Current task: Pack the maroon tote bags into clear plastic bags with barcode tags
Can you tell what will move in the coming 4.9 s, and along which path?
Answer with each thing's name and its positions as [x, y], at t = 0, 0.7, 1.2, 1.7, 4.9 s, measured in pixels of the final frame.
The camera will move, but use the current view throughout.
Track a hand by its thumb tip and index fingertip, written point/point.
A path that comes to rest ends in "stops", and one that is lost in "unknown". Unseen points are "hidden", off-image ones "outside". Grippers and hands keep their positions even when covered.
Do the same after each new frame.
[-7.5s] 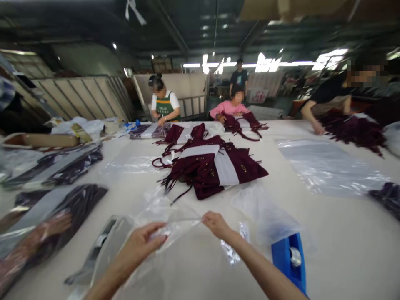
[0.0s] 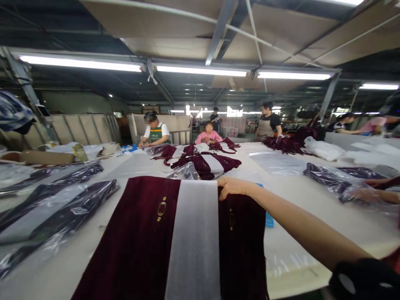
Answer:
clear plastic bag: [184, 172] [184, 172] [184, 172] [184, 172] [175, 185]
maroon tote bag with white paper band: [194, 246] outside [179, 289] [181, 247] hidden
right hand: [220, 201]/[209, 199] [196, 238]/[189, 232] [201, 227]/[198, 221] [226, 202]/[223, 202] [171, 223]/[172, 213]

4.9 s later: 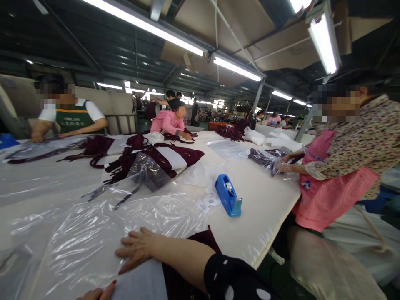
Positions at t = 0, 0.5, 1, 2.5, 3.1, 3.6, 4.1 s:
clear plastic bag: [112, 225] [125, 221] [145, 203] [109, 225] [98, 227] [118, 218] [111, 226]
right hand: [115, 276]/[115, 254] [116, 262]/[117, 242] [140, 219]/[142, 217] [148, 244]/[149, 223] [155, 211]/[160, 220] [155, 215]/[159, 223] [155, 219]/[158, 222]

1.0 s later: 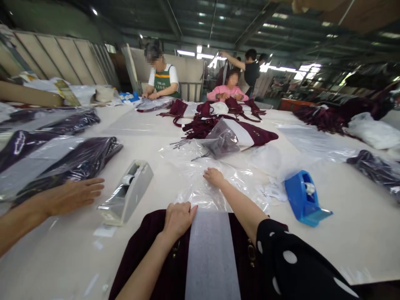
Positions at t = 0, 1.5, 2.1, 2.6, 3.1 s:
clear plastic bag: [212, 165] [195, 170] [192, 168] [200, 167] [194, 171]
maroon tote bag with white paper band: [211, 262] [213, 282] stops
left hand: [196, 206]/[190, 212] [165, 173]/[161, 175] [173, 180]/[156, 161] [179, 185]/[180, 186] [189, 192]/[185, 192]
right hand: [205, 175]/[205, 174] [215, 198]/[217, 183] [224, 175]/[227, 185] [224, 179]/[225, 186] [222, 181]/[223, 185]

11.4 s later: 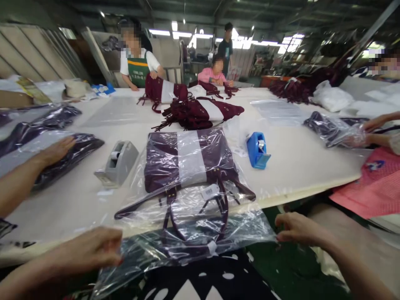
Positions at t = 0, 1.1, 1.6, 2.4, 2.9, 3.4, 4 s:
clear plastic bag: [191, 187] [189, 183] [190, 171] [188, 182] [189, 179] [195, 167] [194, 164]
right hand: [272, 228]/[275, 227] [207, 171]/[208, 163] [222, 187]/[218, 177] [232, 199]/[232, 192] [240, 243]/[234, 230] [232, 204]/[224, 197] [228, 199]/[224, 194]

